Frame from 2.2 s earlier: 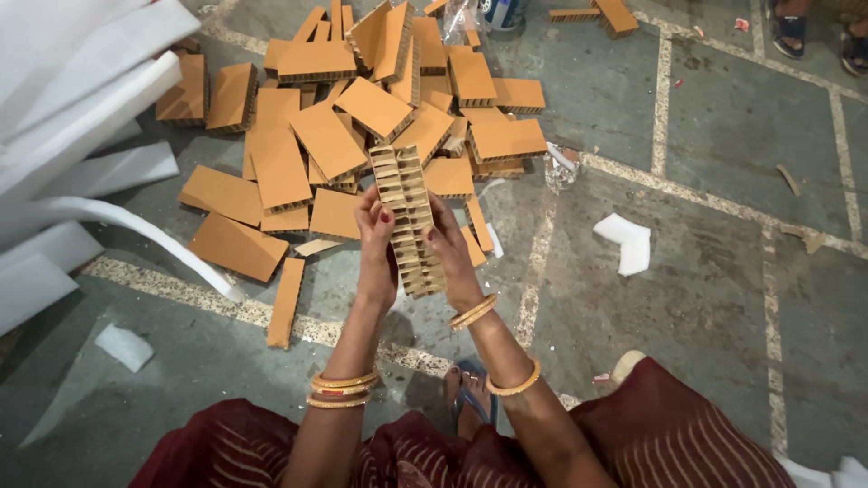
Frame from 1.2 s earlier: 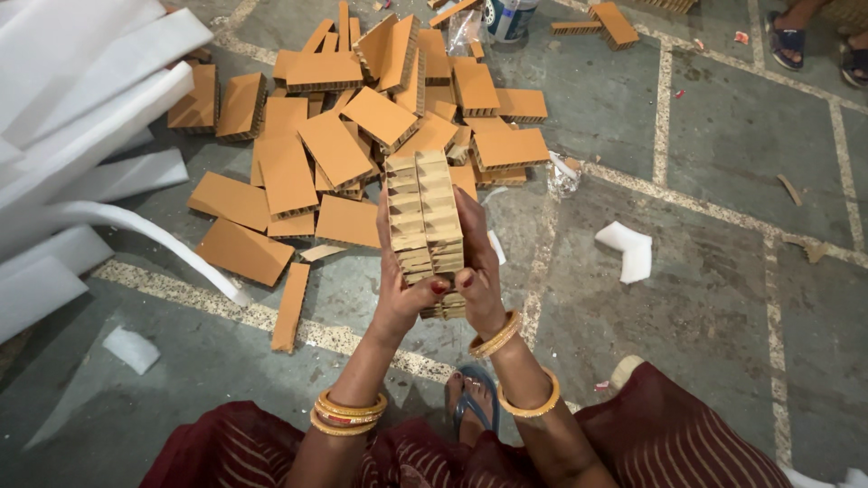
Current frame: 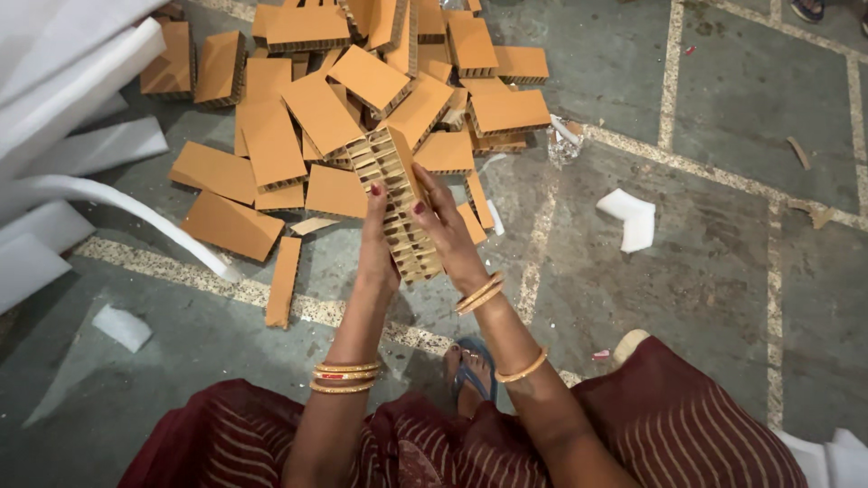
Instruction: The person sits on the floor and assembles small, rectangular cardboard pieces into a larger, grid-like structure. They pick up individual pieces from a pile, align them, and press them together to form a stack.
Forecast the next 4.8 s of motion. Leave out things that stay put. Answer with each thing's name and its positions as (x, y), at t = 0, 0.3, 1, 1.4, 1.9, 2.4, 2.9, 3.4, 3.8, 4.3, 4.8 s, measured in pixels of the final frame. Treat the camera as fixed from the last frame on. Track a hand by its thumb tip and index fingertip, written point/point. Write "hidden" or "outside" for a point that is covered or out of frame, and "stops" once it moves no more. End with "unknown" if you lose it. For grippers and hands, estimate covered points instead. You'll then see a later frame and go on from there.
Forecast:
double-layer honeycomb cardboard block: (397, 203) (407, 201) (405, 200) (403, 180) (422, 167) (399, 171) (408, 183) (400, 178) (380, 198) (406, 190) (404, 186)
left hand: (377, 193)/(402, 183) (400, 208)/(422, 200) (390, 200)/(410, 187) (375, 192)/(397, 178) (420, 183)/(396, 154) (354, 174)/(378, 148) (363, 180)/(388, 158) (347, 182)/(365, 162) (335, 203)/(351, 160) (364, 185)/(374, 186) (368, 164)/(385, 171)
right hand: (418, 204)/(418, 167) (435, 196)/(429, 167) (435, 193)/(429, 168) (449, 194)/(434, 182) (457, 185)/(457, 161) (428, 204)/(453, 142) (423, 212)/(455, 148) (430, 222)/(445, 158) (412, 216)/(412, 154) (444, 196)/(441, 162) (437, 172)/(423, 144)

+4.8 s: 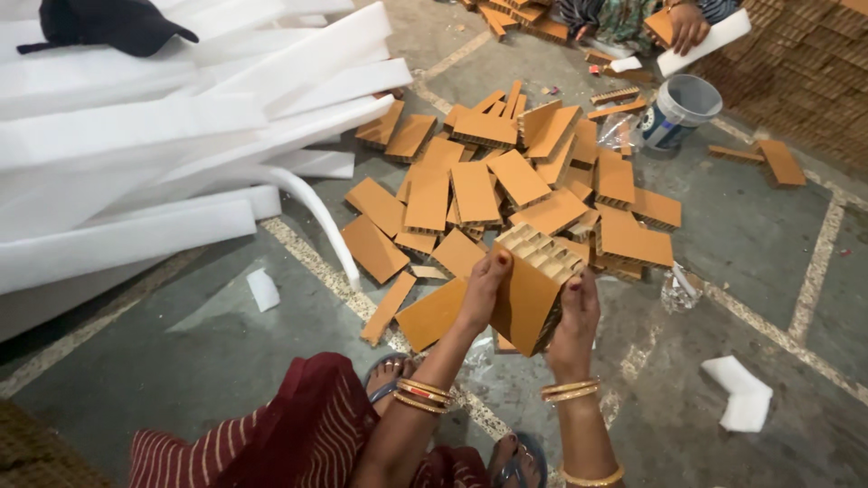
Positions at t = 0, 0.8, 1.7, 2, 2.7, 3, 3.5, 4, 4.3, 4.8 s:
double-layer honeycomb cardboard block: (532, 285) (547, 272) (416, 278) (348, 308) (239, 304) (259, 305) (281, 263) (299, 263) stops
glue-coated honeycomb cardboard piece: (431, 313) (431, 313) (431, 313) (431, 313) (422, 303) (432, 301) (438, 300) (430, 268) (443, 284) (443, 307)
honeycomb cardboard piece: (532, 344) (532, 344) (532, 344) (532, 344) (532, 344) (532, 344) (532, 344) (532, 344) (532, 344) (509, 321)
left hand: (504, 255)/(513, 266) (516, 283)/(520, 266) (395, 279)/(399, 275) (325, 308)/(333, 310) (210, 331)/(223, 319) (219, 345)/(226, 356) (314, 288)/(276, 270) (397, 287)/(418, 283) (403, 299)/(443, 302) (409, 306)/(446, 317)
right hand: (578, 284)/(566, 256) (572, 285)/(565, 266) (492, 297)/(488, 296) (460, 332)/(464, 329) (460, 326)/(460, 324) (479, 322)/(477, 321) (487, 322)/(484, 321) (468, 300)/(461, 295) (488, 317)/(502, 297) (491, 336)/(541, 286)

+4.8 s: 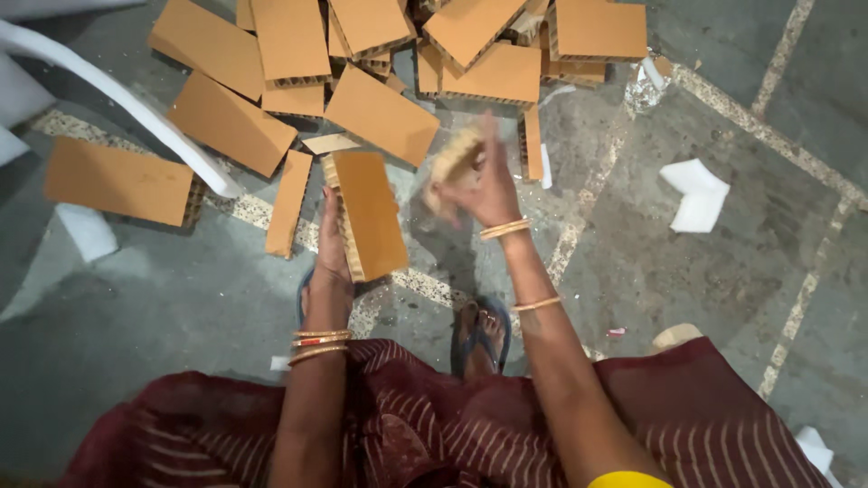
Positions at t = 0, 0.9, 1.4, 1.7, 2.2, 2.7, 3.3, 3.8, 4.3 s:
glue-coated honeycomb cardboard piece: (366, 214) (394, 182) (415, 190) (420, 193) (439, 175) (440, 178) (436, 186) stops
honeycomb cardboard piece: (454, 169) (421, 165) (437, 184) (441, 189) (459, 173) (460, 176) stops
left hand: (325, 183)/(378, 182) (383, 159)/(421, 145) (407, 155)/(430, 145) (420, 162)/(415, 133) (443, 167)/(415, 131) (442, 179)/(419, 136) (438, 180)/(416, 145) (443, 183)/(411, 134) (454, 184)/(408, 114)
right hand: (436, 191)/(488, 114) (406, 201)/(433, 124) (442, 194)/(454, 143) (447, 196)/(456, 145) (470, 178)/(461, 139) (471, 182)/(460, 147) (467, 185)/(449, 160) (467, 184)/(453, 147) (474, 176)/(461, 129)

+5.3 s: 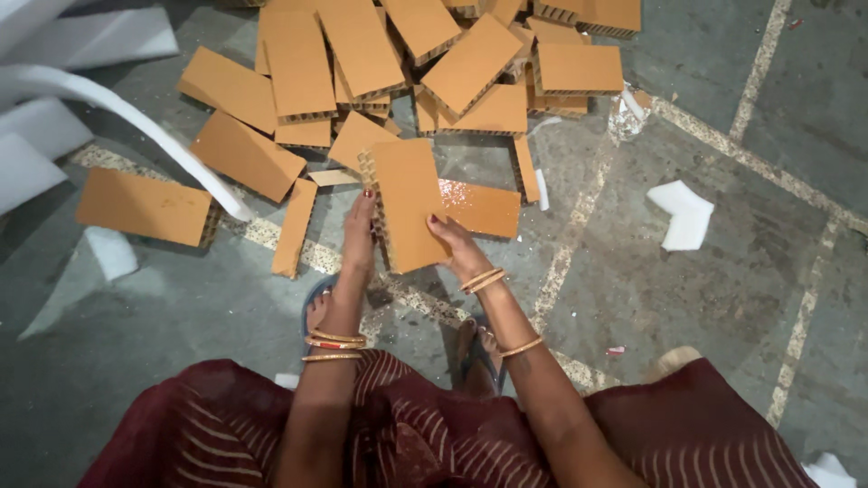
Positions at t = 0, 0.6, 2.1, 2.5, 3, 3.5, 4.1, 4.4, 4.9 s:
glue-coated honeycomb cardboard piece: (385, 207) (136, 229) (162, 296) stops
honeycomb cardboard piece: (408, 203) (130, 224) (159, 293) stops
glue-coated honeycomb cardboard piece: (479, 209) (470, 212) (400, 214) (484, 203) (499, 247) (477, 225) (490, 223) stops
honeycomb cardboard piece: (357, 140) (357, 140) (357, 140) (357, 140) (357, 140) (357, 140) (357, 140) (369, 150) (384, 158)
left hand: (371, 189)/(382, 180) (120, 245)/(131, 221) (378, 199)/(390, 186) (377, 455)/(417, 433) (364, 254)/(390, 222) (420, 401)/(441, 385) (422, 277)/(417, 250) (420, 346)/(441, 321) (375, 178)/(384, 166)
right hand: (432, 219)/(419, 209) (438, 210)/(451, 190) (415, 230)/(415, 194) (472, 222)/(498, 183) (473, 124)/(497, 89) (474, 231)/(487, 209) (396, 201)/(399, 130) (389, 210)/(401, 143) (390, 210)/(402, 169)

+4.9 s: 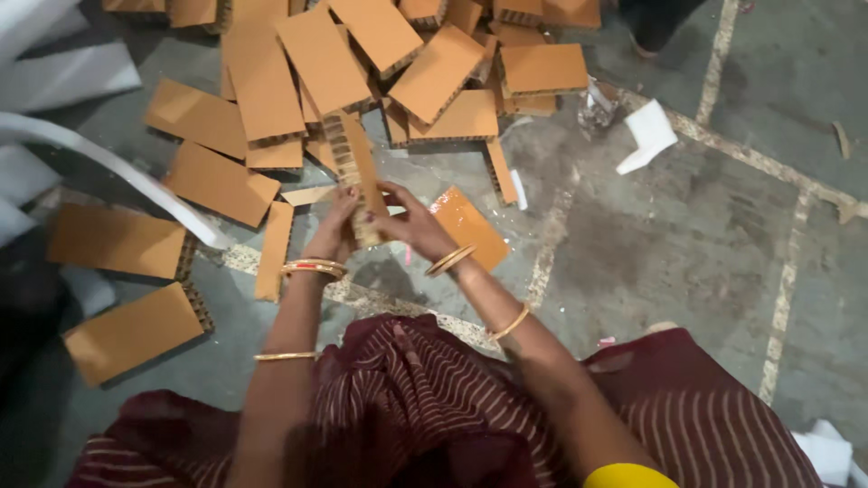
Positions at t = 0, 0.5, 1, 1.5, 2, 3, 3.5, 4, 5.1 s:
glue-coated honeycomb cardboard piece: (469, 229) (460, 229) (458, 193) (441, 237) (452, 234) (433, 205) (438, 206) (444, 202) (457, 178)
honeycomb cardboard piece: (355, 176) (340, 211) (339, 192) (406, 222) (429, 234) (413, 207) (417, 209) (422, 203) (427, 178)
left hand: (353, 194)/(362, 181) (320, 211)/(352, 206) (317, 197)/(346, 190) (384, 213)/(398, 215) (431, 243)/(437, 231) (421, 211)/(417, 179) (428, 213)/(408, 174) (439, 215)/(400, 155) (467, 247)/(395, 141)
right hand: (370, 224)/(379, 183) (468, 289)/(495, 220) (477, 226)/(499, 138) (434, 201)/(458, 120) (449, 150)/(481, 125) (436, 195)/(444, 154) (443, 190)/(443, 154) (455, 195)/(452, 147) (488, 229)/(467, 143)

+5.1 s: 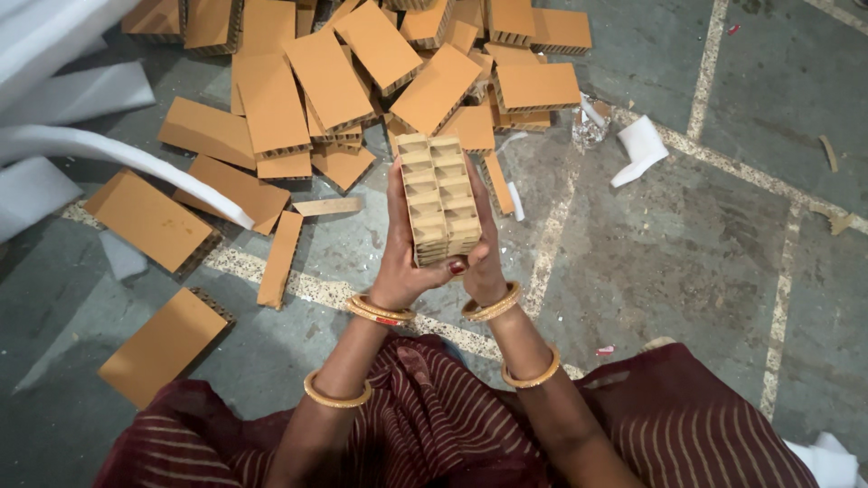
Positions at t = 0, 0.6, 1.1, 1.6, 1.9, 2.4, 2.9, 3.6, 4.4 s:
double-layer honeycomb cardboard block: (151, 221) (151, 221) (151, 221) (151, 221) (151, 221) (151, 221) (151, 221) (151, 221) (104, 227)
glue-coated honeycomb cardboard piece: (165, 347) (165, 347) (165, 347) (182, 339) (179, 344) (99, 375) (100, 384) (115, 395) (44, 410)
honeycomb cardboard piece: (163, 344) (163, 344) (163, 344) (179, 337) (176, 343) (92, 379) (94, 387) (113, 392) (44, 410)
glue-coated honeycomb cardboard piece: (454, 198) (429, 140) (315, 155) (271, 264) (253, 286) (192, 321) (192, 336) (151, 335) (152, 355)
honeycomb cardboard piece: (423, 199) (396, 149) (281, 173) (269, 269) (254, 288) (196, 319) (194, 335) (152, 337) (153, 357)
left hand: (465, 267)/(393, 161) (434, 182)/(430, 157) (271, 216)/(265, 190) (219, 366)/(187, 295) (218, 375)/(166, 312) (142, 351)/(39, 382) (110, 353)/(19, 391) (124, 389)/(51, 404) (124, 258)/(54, 242)
right hand: (485, 248)/(464, 162) (498, 171)/(492, 118) (409, 176)/(386, 172) (334, 258)/(328, 256) (319, 278)/(313, 271) (257, 322)/(258, 300) (255, 335)/(254, 313) (222, 346)/(216, 312) (256, 298)/(249, 270)

